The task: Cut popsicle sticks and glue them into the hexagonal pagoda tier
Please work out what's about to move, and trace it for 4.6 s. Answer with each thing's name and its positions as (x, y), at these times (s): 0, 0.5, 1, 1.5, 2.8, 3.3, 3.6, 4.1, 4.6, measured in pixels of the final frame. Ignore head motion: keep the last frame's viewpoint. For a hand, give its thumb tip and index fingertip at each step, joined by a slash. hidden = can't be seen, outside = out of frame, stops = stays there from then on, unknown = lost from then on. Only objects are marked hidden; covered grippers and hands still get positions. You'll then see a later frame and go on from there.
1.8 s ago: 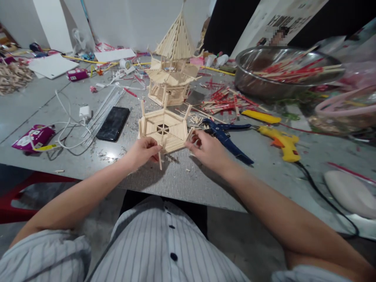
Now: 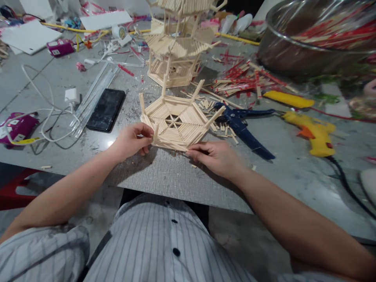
short wooden stick: (170, 147) (176, 148) stops
left hand: (154, 142)/(153, 137) (152, 142)/(157, 133) (165, 150)/(167, 138) (167, 149)/(168, 140) (166, 141)/(164, 139) (165, 141)/(163, 140) (166, 144)/(165, 140) (164, 140)/(164, 141) (160, 148)/(163, 148)
right hand: (187, 152)/(185, 155) (195, 152)/(191, 154) (194, 152)/(190, 151) (192, 150)/(189, 149) (189, 143)/(189, 142) stops

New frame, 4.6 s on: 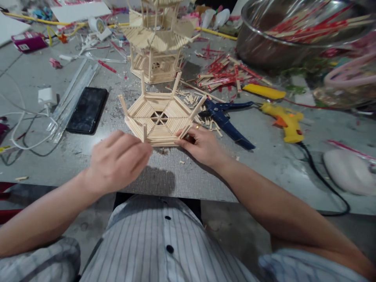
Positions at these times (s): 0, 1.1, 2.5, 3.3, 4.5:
hexagonal wooden pagoda tier: (159, 119) (160, 117) (149, 103) stops
short wooden stick: (163, 144) (174, 138) (186, 123) (185, 125) (184, 119)
blue cutting pliers: (220, 115) (220, 115) (218, 107) (302, 51) (236, 93)
left hand: (145, 149)/(148, 148) (169, 138)/(164, 144) (188, 123)/(185, 129) (182, 129)/(181, 132) (177, 123)/(178, 125)
right hand: (176, 140)/(175, 138) (176, 141)/(176, 140) (225, 121)/(227, 121) (254, 96)/(254, 95) (219, 116)/(217, 99)

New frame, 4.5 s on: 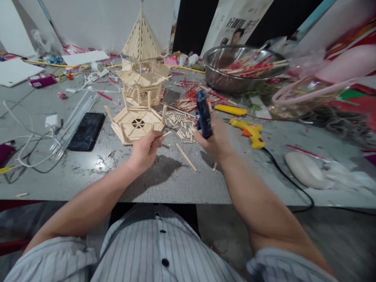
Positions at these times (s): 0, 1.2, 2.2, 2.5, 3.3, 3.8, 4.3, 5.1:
short wooden stick: (165, 135) (162, 135) (162, 135) (162, 135) (162, 136) (161, 136) (158, 136) (157, 134)
blue cutting pliers: (203, 114) (177, 134) (177, 134) (176, 135) (175, 135) stops
left hand: (160, 138)/(161, 140) (161, 138)/(160, 144) (160, 138)/(157, 146) (160, 138)/(158, 146) (164, 139)/(162, 143) stops
right hand: (195, 132)/(192, 119) (184, 145)/(178, 131) (184, 145)/(179, 130) (185, 145)/(179, 130) (185, 146)/(178, 130) (184, 146)/(177, 131) (184, 146)/(178, 136) (182, 146)/(180, 140)

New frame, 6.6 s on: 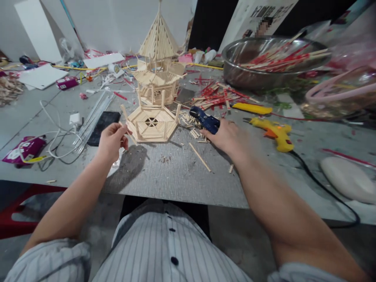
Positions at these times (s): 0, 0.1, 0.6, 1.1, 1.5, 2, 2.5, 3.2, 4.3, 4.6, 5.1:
hexagonal wooden pagoda tier: (152, 124) (152, 124) (161, 126) (165, 125) (167, 124) (166, 123) stops
short wooden stick: (130, 136) (134, 143) (160, 159) (177, 143) (197, 131) (181, 137) (176, 140) stops
left hand: (130, 124)/(126, 131) (134, 132)/(130, 137) (164, 149)/(159, 152) (181, 142)/(174, 143) (173, 130)/(174, 123) (167, 142)/(175, 134) (166, 148)/(171, 138) (169, 144)/(168, 146) (165, 146)/(168, 147) stops
right hand: (199, 130)/(218, 125) (199, 131)/(219, 125) (200, 131)/(216, 123) (186, 147)/(184, 147) (188, 142)/(192, 144) (182, 134)/(180, 138) (176, 137)/(175, 142) (174, 139)/(172, 144) stops

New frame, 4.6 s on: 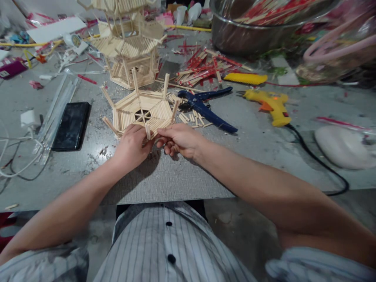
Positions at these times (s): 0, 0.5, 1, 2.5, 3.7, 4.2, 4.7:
short wooden stick: (159, 134) (159, 133) (159, 134) (157, 137) (152, 141) (159, 152) (166, 163)
left hand: (150, 139)/(150, 142) (149, 141)/(151, 142) (151, 138)/(149, 143) (146, 141)/(149, 131) (161, 153)/(161, 157) unknown
right hand: (157, 132)/(155, 139) (157, 132)/(155, 139) (157, 132)/(155, 139) (162, 132)/(163, 136) (220, 101)/(223, 102) (281, 101)/(282, 105) unknown

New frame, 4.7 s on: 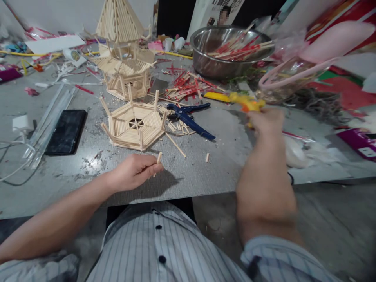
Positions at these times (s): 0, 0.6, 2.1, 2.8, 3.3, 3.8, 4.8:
short wooden stick: (157, 164) (166, 172) (169, 175) stops
yellow hot glue gun: (235, 114) (218, 109) (175, 146) (176, 145) stops
left hand: (160, 168)/(159, 176) (163, 174)/(162, 177) stops

